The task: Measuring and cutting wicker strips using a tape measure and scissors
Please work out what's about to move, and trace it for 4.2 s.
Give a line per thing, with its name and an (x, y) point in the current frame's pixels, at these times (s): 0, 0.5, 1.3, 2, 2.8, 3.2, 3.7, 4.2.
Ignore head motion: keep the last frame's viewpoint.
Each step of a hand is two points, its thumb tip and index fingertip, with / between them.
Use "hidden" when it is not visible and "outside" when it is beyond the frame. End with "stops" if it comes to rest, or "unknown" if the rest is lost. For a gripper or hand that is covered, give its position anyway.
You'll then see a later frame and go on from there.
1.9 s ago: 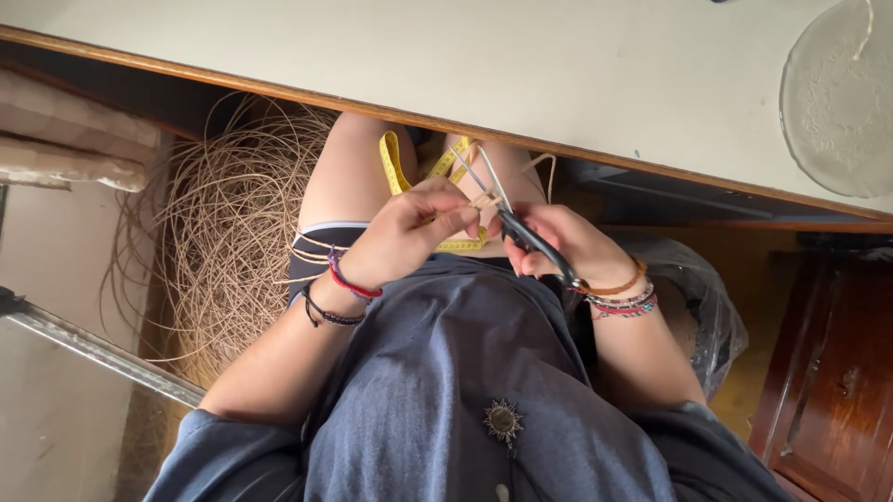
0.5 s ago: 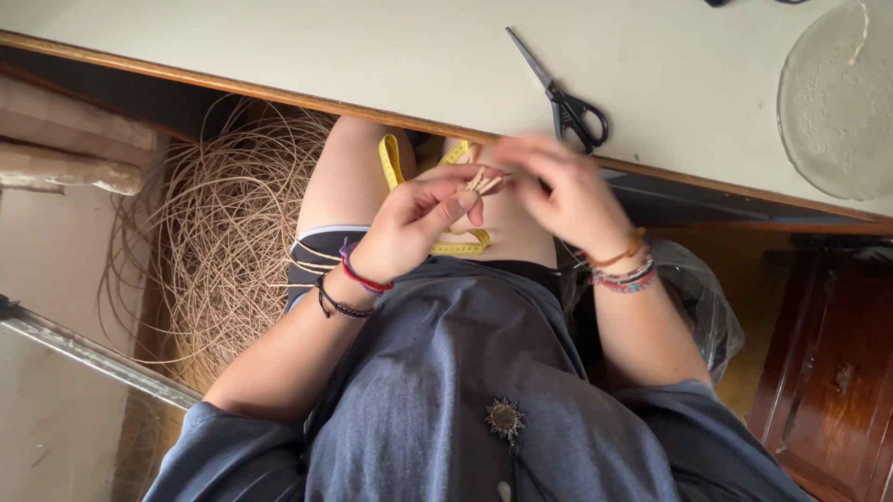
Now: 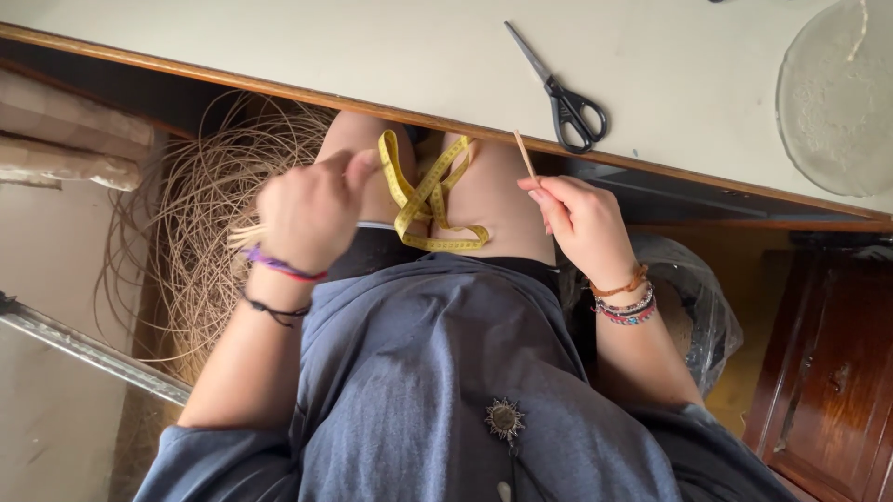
yellow tape measure: (426, 192) (426, 192) (433, 194) (430, 201) (467, 226) (473, 261) (460, 233) (439, 239)
long single wicker strip: (527, 163) (486, 187) (488, 197) (487, 208) (530, 230) (512, 259) (559, 254) (544, 258)
left hand: (374, 155)/(352, 177) (389, 207)/(382, 195) (426, 220)/(419, 207) (488, 246)/(497, 246) (455, 198)/(452, 193) (479, 265)/(432, 263) (421, 182)/(419, 183) (419, 175)/(414, 153)
right hand: (537, 190)/(522, 184) (499, 214)/(494, 205) (512, 216)/(511, 214) (504, 222)/(496, 222) (566, 243)/(559, 251) (569, 255)/(569, 267) (595, 260)/(589, 268) (575, 262)/(576, 266)

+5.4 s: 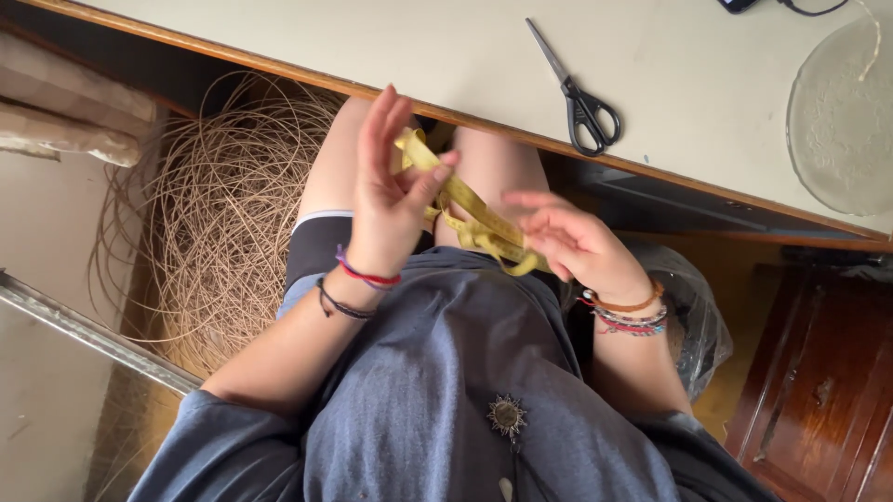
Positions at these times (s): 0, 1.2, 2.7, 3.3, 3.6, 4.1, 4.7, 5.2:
yellow tape measure: (472, 209) (487, 231) (467, 214) (502, 243) (483, 215) (473, 219) (455, 189) (486, 187)
long single wicker strip: hidden (501, 221) (488, 221) (375, 199) (497, 212) (529, 213) (487, 234) (485, 227)
left hand: (440, 166)/(383, 89) (477, 206)/(451, 128) (377, 155)/(360, 130) (496, 233)/(477, 230) (451, 202)/(436, 199) (422, 207)/(412, 213) (456, 221)/(448, 229) (485, 228)/(462, 232)
right hand: (532, 237)/(526, 241) (506, 229)/(505, 229) (584, 245)/(583, 264) (555, 252)/(545, 254) (578, 247)/(565, 216) (632, 224)/(631, 220) (475, 241)/(467, 198) (487, 244)/(466, 224)

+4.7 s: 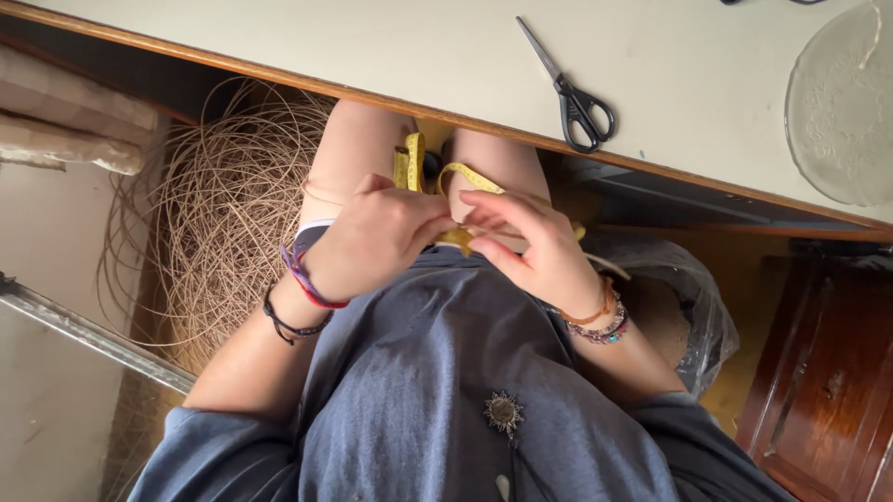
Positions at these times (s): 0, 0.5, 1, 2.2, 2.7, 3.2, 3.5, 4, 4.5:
yellow tape measure: (449, 188) (479, 185) (483, 221) (475, 234) (403, 209) (492, 243) (487, 242) (480, 223) (472, 231)
long single wicker strip: (481, 231) (479, 225) (497, 219) (489, 230) (369, 232) (496, 236) (494, 236) (500, 233) (480, 226)
left hand: (451, 220)/(444, 228) (478, 226)/(457, 230) (408, 205)/(397, 209) (390, 224)/(382, 222) (517, 250)/(506, 245) (455, 238)/(448, 239) (436, 236)/(434, 234) (447, 241)/(445, 237) (428, 226)/(413, 232)
right hand: (469, 240)/(460, 197) (482, 242)/(461, 222) (609, 247)/(606, 267) (599, 251)/(601, 276) (519, 251)/(525, 272) (549, 248)/(543, 260) (553, 265)/(557, 269) (542, 245)/(544, 161) (537, 240)/(538, 254)

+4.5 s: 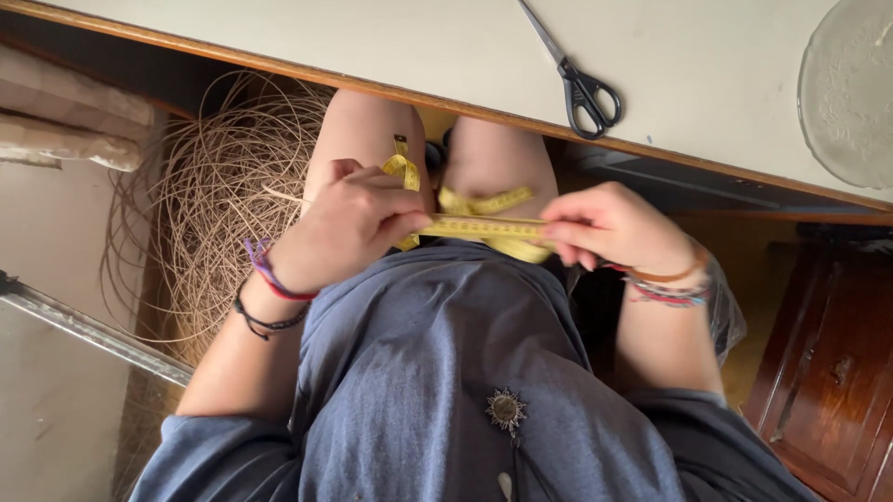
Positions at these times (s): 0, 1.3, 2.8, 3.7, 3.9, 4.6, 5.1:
yellow tape measure: (477, 224) (509, 234) (414, 195) (473, 205) stops
long single wicker strip: (486, 219) (516, 236) (519, 218) (459, 269) (466, 277) (525, 176) (544, 205)
left hand: (432, 220)/(417, 226) (501, 240)/(494, 236) (509, 216)/(505, 220) (524, 183)/(518, 178) (530, 198)/(537, 183) (341, 109)/(321, 98) (452, 193)/(467, 181)
right hand: (544, 233)/(544, 247) (544, 238)/(524, 244) (525, 218)/(523, 224) (527, 193)/(513, 219) (513, 204)/(508, 232) (657, 231)/(637, 236) (624, 224)/(607, 225)

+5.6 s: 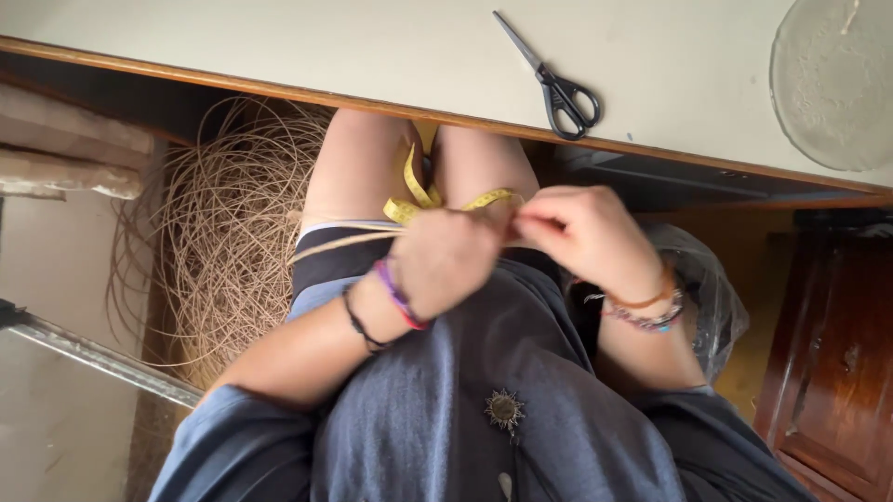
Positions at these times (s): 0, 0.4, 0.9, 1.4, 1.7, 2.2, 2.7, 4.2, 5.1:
yellow tape measure: (426, 199) (426, 199) (426, 199) (426, 199) (426, 199) (426, 199) (452, 205) (428, 201) (462, 216)
long single wicker strip: (513, 213) (468, 209) (480, 222) (500, 213) (488, 210) (444, 160) (446, 154) (420, 146) (404, 152)
left hand: (492, 230)/(468, 238) (423, 220)/(418, 197) (457, 240)/(458, 213) (476, 218)/(475, 217) (468, 212)/(465, 216) (406, 168)/(400, 155) (428, 181)/(428, 174) (507, 240)/(498, 213) (490, 193)/(486, 202)
right hand: (514, 225)/(512, 227) (532, 213)/(533, 218) (518, 222)/(518, 225) (525, 205)/(512, 203) (511, 209)/(507, 205) (504, 188)/(500, 183) (507, 187)/(501, 183) (510, 197)/(503, 194) (496, 193)/(485, 189)

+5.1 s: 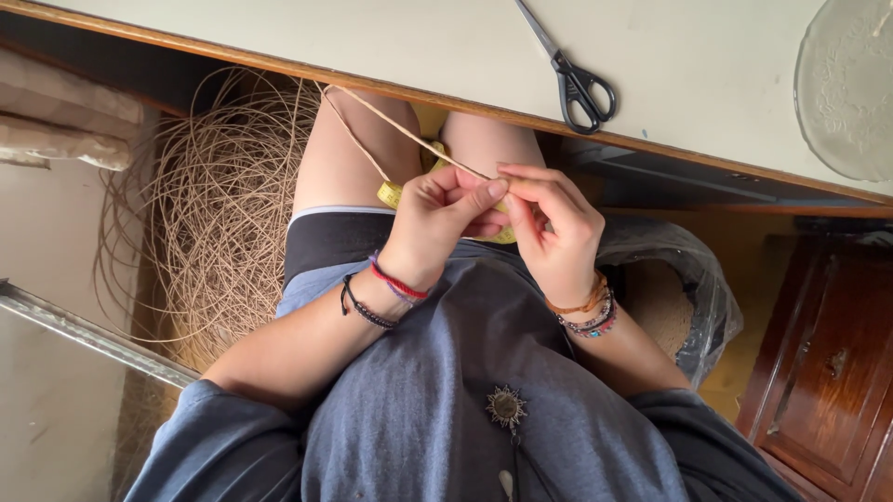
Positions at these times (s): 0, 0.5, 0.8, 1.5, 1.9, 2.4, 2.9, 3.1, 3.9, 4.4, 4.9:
black-handled scissors: (564, 67) (564, 67) (564, 67) (564, 67) (564, 67) (564, 67) (564, 67) (564, 67) (551, 106) (511, 228) (490, 219)
yellow tape measure: (481, 216) (484, 189) (487, 202) (490, 216) (490, 217) (500, 194) (504, 218) (446, 184) (467, 212) stops
long single wicker strip: (414, 138) (435, 161) (440, 178) (483, 206) (481, 207) (376, 205) (377, 199) (373, 206) (481, 190) (472, 169) (474, 195)
left hand: (502, 186)/(497, 195) (394, 141)/(394, 149) (374, 146)/(368, 180) (460, 201)/(442, 196) (422, 199)/(396, 193) (521, 233)/(511, 224) (506, 227)/(495, 223) (496, 222)/(486, 224) (459, 202)/(454, 197) (451, 185)/(461, 193) (462, 201)/(464, 221)
right hand: (510, 187)/(499, 183) (594, 220)/(581, 227) (606, 224)/(593, 232) (571, 222)/(560, 222) (568, 228)/(563, 230) (524, 231)/(517, 233) (521, 228)/(511, 228) (506, 216)/(508, 215) (575, 146)/(577, 101) (508, 285)/(502, 250) (474, 271)/(483, 233)

